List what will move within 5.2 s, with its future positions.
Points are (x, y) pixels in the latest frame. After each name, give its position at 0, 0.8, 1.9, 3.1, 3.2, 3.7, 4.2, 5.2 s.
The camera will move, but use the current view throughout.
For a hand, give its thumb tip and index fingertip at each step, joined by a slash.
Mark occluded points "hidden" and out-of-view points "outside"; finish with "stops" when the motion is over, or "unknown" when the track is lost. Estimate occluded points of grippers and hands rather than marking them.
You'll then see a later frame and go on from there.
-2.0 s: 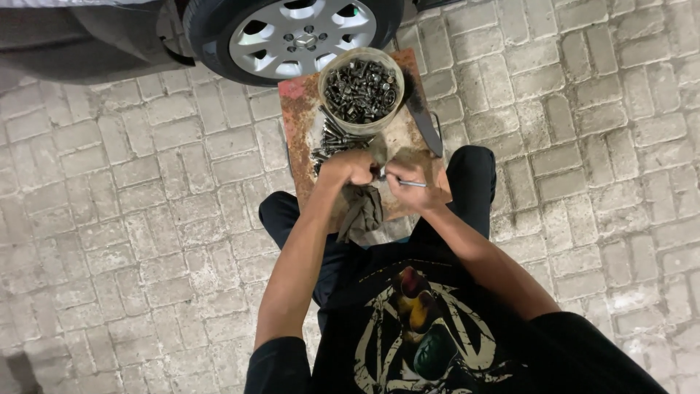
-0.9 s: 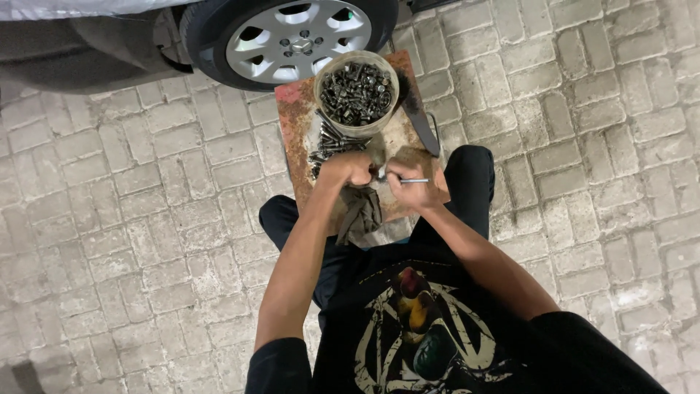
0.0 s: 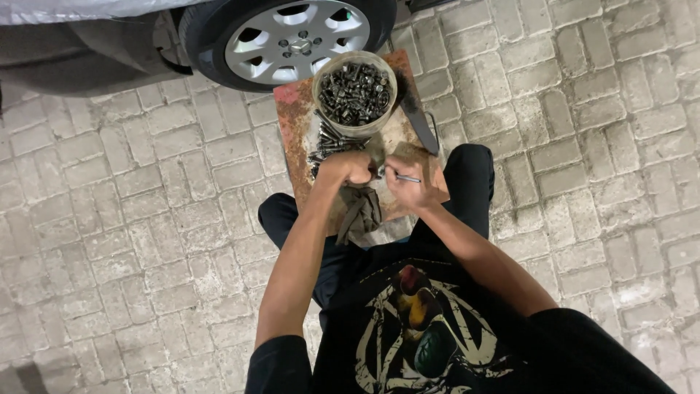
small wire brush with silver handle: (399, 177) (401, 180) (423, 165) (427, 199) (427, 199) (417, 197) (406, 187) (405, 187)
dark steel bolt: (374, 171) (375, 168) (357, 181) (353, 174) (358, 177) (369, 182) stops
right hand: (389, 168)/(391, 180) (387, 167)/(388, 178) (413, 148)/(402, 152) (413, 177)/(407, 196) (413, 178)/(408, 196) (403, 185)/(401, 183) (390, 178)/(388, 185) (408, 168)/(398, 186)

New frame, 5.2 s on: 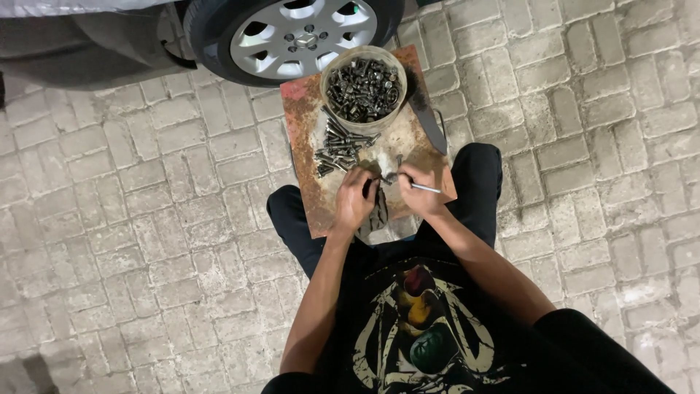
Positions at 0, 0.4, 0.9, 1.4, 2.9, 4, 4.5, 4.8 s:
dark steel bolt: (378, 178) (378, 178) (381, 178) (383, 175) (387, 172) stops
left hand: (379, 180)/(372, 182) (378, 178)/(371, 182) (381, 178)/(373, 183) (383, 175)/(373, 181) (385, 171)/(376, 177) (391, 167)/(379, 175) stops
right hand: (417, 166)/(406, 183) (404, 179)/(408, 190) (396, 172)/(400, 186) (403, 167)/(409, 183) (410, 164)/(415, 184) (439, 166)/(423, 182) (445, 166)/(423, 181) (436, 172)/(412, 187)

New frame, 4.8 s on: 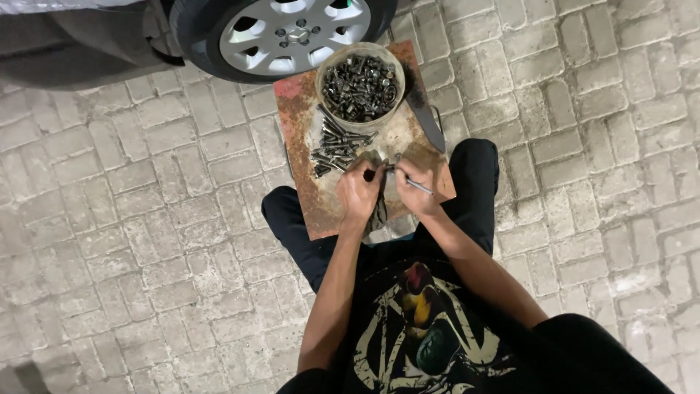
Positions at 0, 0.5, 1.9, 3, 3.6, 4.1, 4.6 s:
small wire brush with silver handle: (409, 182) (426, 178) (415, 179) stops
dark steel bolt: (385, 167) (363, 163) hidden hidden hidden hidden hidden
left hand: (387, 165)/(375, 173) (362, 160)/(356, 166) (366, 114)/(359, 118) (375, 113)/(369, 106) (362, 77)/(357, 67) (363, 75)/(355, 72) (365, 72)/(353, 72)
right hand: (432, 170)/(407, 186) (417, 162)/(410, 167) (405, 167)/(396, 168) stops

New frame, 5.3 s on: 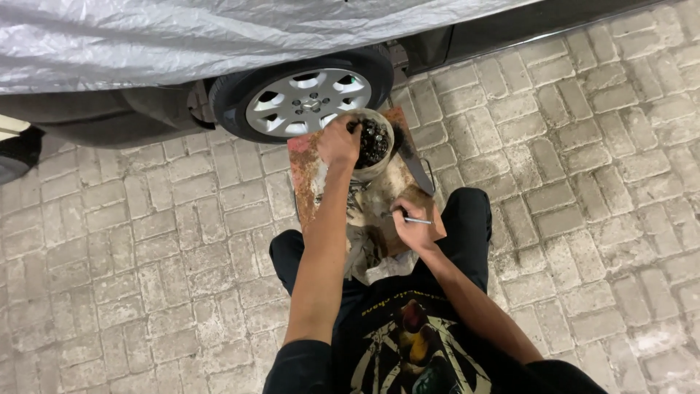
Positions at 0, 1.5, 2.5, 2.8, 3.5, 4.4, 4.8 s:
left hand: (359, 128)/(353, 124) (368, 219)/(365, 213) (367, 220)/(362, 219) stops
right hand: (399, 209)/(391, 212) (397, 199)/(394, 201) (393, 209)/(393, 219) (395, 207)/(393, 217) (392, 213)/(391, 222) (392, 211)/(395, 223) (403, 217)/(405, 227)

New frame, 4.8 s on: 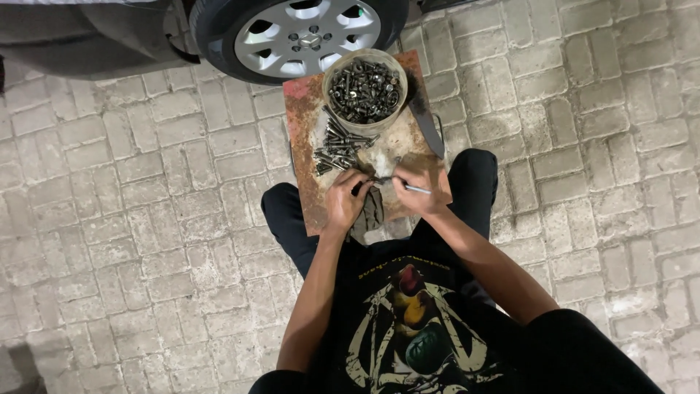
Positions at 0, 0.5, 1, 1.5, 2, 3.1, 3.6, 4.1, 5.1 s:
right hand: (409, 179)/(410, 191) (405, 177)/(406, 187) (399, 173)/(397, 182) (401, 174)/(399, 184) (403, 174)/(399, 185) (414, 168)/(412, 182) (397, 173)/(398, 184) (399, 175)/(398, 186) (393, 174)/(393, 187)

